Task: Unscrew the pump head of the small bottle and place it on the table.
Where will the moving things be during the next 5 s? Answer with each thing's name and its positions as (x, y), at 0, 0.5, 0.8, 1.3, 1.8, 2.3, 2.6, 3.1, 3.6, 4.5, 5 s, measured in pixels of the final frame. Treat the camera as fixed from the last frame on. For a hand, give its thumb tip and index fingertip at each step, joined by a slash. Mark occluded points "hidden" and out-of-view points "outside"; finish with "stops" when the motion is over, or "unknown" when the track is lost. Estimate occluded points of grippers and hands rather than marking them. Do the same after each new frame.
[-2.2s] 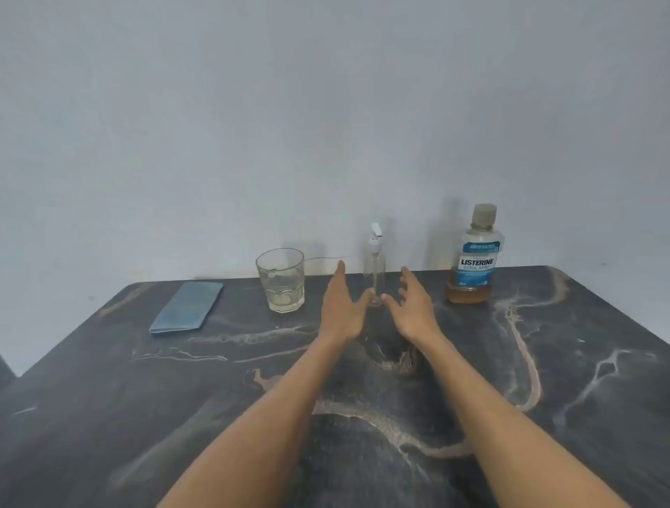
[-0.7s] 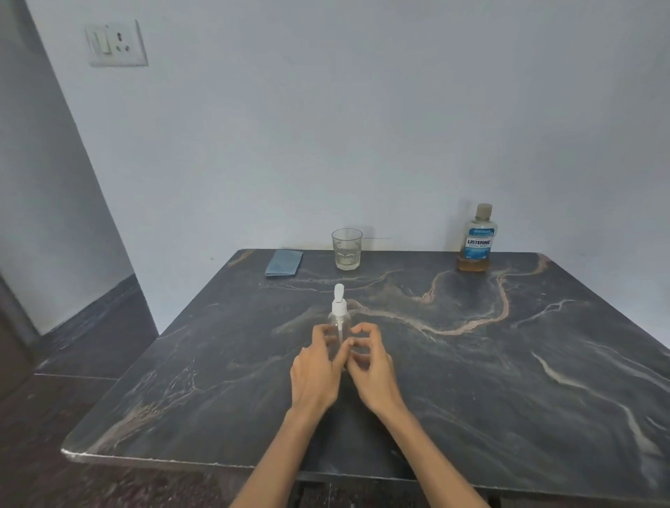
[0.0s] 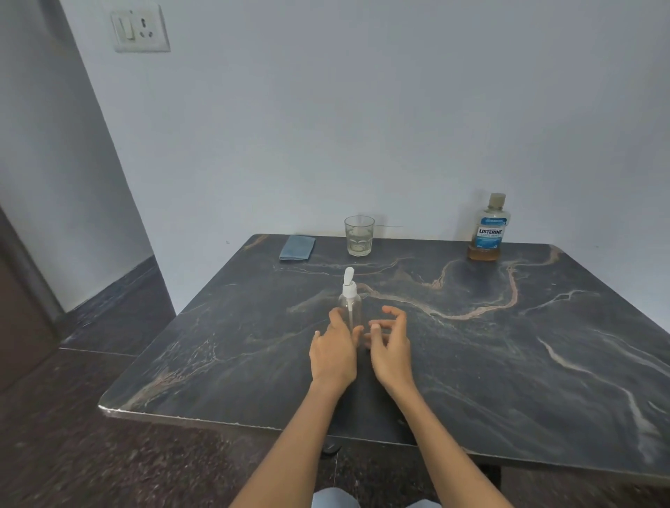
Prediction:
white pump head with tube: (350, 289) (350, 286) (351, 287) (350, 288) (349, 287) (350, 286) (351, 287) (349, 286) (349, 285) (389, 200) (369, 284)
left hand: (355, 323)/(340, 313) (352, 345)/(339, 318) (355, 342)/(341, 317) (353, 343)/(345, 324) (351, 340)/(345, 321) (353, 342)/(342, 318) (354, 343)/(342, 321) (354, 342)/(343, 321) (353, 341)/(341, 317) (354, 326)/(342, 322) (358, 329)/(342, 316)
right hand: (374, 323)/(379, 308) (339, 283)/(352, 286) (343, 284)/(351, 287) (337, 287)/(350, 284) (350, 289)/(348, 284) (353, 289)/(347, 286) (338, 291)/(353, 289) (349, 288)/(354, 274) (353, 289)/(345, 284) (395, 205)/(382, 196) (379, 287)/(376, 289)

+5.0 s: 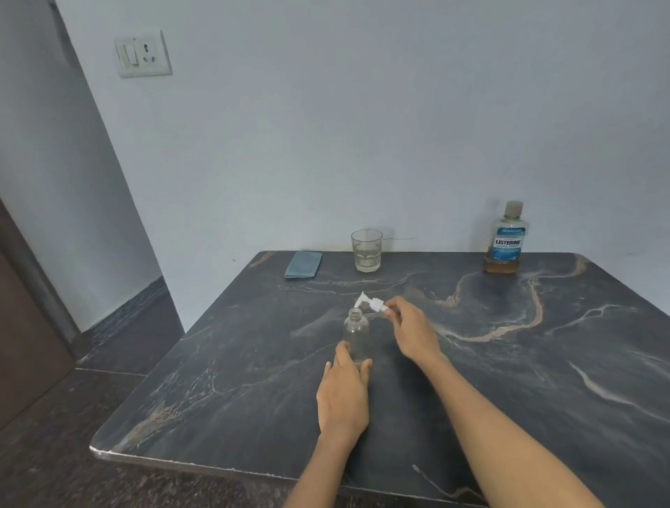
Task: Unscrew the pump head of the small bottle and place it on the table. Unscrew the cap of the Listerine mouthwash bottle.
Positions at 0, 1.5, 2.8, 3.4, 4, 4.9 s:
white pump head with tube: (377, 305) (397, 314) stops
Listerine mouthwash bottle: (506, 245) (506, 245) (506, 245) (506, 245) (505, 245) (545, 259)
translucent mouthwash cap: (514, 209) (514, 209) (514, 209) (514, 209) (510, 210) (566, 207)
left hand: (366, 356)/(349, 342) (371, 362)/(344, 342) (463, 410)/(397, 361) (524, 316)/(476, 275) (502, 263)/(478, 242) (528, 270)/(522, 256)
right hand: (388, 308)/(385, 310) (418, 306)/(420, 294) (488, 378)/(487, 349) (528, 304)/(543, 283) (513, 260)/(527, 247) (533, 273)/(553, 259)

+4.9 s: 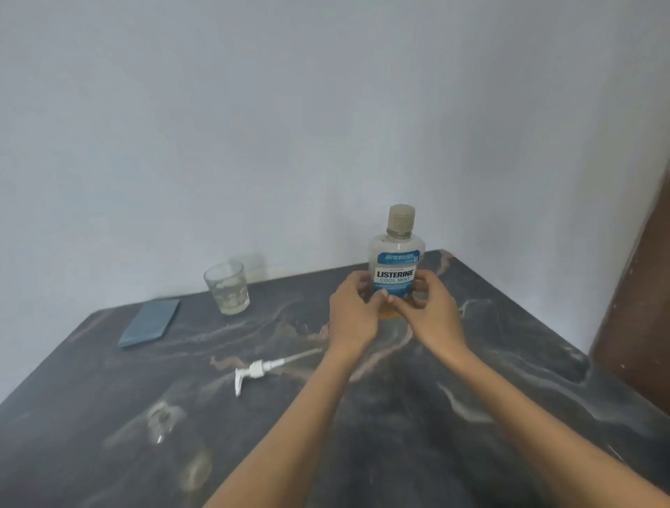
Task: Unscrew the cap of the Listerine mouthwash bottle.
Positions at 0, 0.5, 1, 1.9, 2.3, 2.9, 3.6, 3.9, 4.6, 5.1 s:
Listerine mouthwash bottle: (395, 275) (403, 366) (400, 378) stops
translucent mouthwash cap: (401, 218) (404, 300) (396, 314) (399, 312) (399, 312) (391, 317) (397, 323) (392, 321) (399, 308) (478, 366)
left hand: (382, 290)/(375, 274) (390, 386)/(385, 358) (390, 405)/(384, 372) (385, 403)/(375, 369) (386, 403)/(371, 374) stops
right hand: (386, 293)/(404, 272) (406, 391)/(416, 352) (410, 403)/(417, 366) (431, 412)/(417, 373) (456, 414)/(434, 365) (371, 320)/(373, 300) (355, 300)/(373, 295) (372, 340)/(358, 314) (395, 319)/(370, 309) (464, 361)/(471, 344)

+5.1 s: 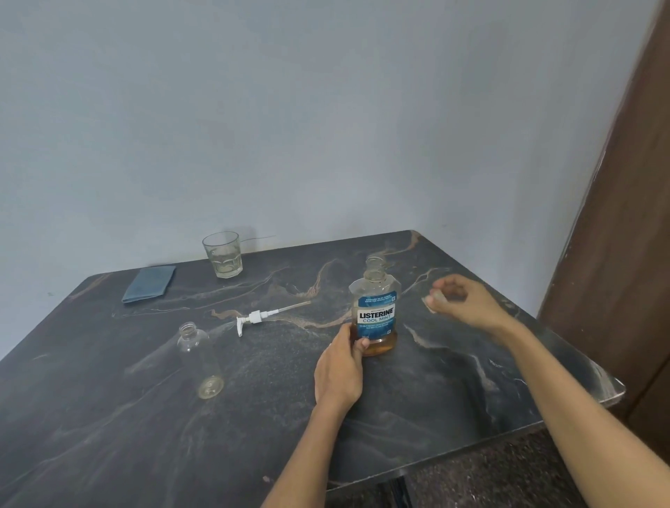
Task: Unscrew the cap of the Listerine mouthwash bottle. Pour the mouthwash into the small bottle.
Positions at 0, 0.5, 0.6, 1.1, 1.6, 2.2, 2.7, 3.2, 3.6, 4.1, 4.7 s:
small clear plastic bottle: (200, 361) (200, 361) (200, 361) (200, 361) (200, 361) (200, 361) (204, 358) (328, 323) stops
Listerine mouthwash bottle: (375, 314) (375, 314) (375, 315) (375, 315) (375, 315) (375, 314) (377, 314) (378, 314) (379, 314) (390, 313) (383, 284)
translucent mouthwash cap: (433, 302) (445, 325) stops
left hand: (362, 333)/(355, 317) (361, 335)/(352, 318) (362, 334)/(352, 317) (362, 335)/(354, 316) (355, 338)/(353, 316) (335, 343)/(302, 316) (231, 353)/(198, 349) (349, 324)/(330, 318) (350, 328)/(336, 318) (353, 335)/(334, 322) (354, 328)/(331, 316)
right hand: (424, 301)/(430, 290) (432, 333)/(448, 316) (432, 332)/(447, 313) (435, 331)/(453, 301) (359, 326)/(419, 272) (344, 323)/(376, 300) (342, 323)/(377, 298) (345, 324)/(377, 298) (344, 324)/(376, 296) (357, 317)/(396, 293) (359, 292)/(384, 257)

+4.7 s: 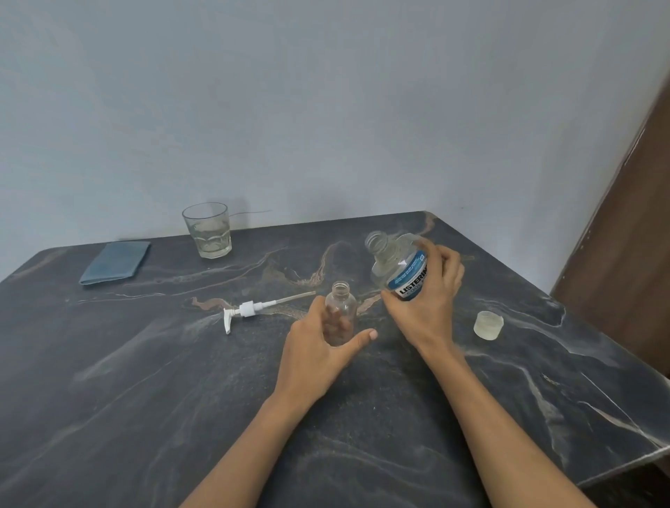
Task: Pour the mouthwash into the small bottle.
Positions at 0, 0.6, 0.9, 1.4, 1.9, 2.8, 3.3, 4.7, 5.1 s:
Listerine mouthwash bottle: (411, 274) (422, 268) (417, 269) (416, 268) (416, 268) (417, 265) stops
right hand: (381, 283)/(415, 240) (392, 282)/(426, 238) (397, 281)/(418, 238) (402, 282)/(414, 235) (406, 280)/(415, 234) (406, 279)/(415, 231) (409, 278)/(415, 229) stops

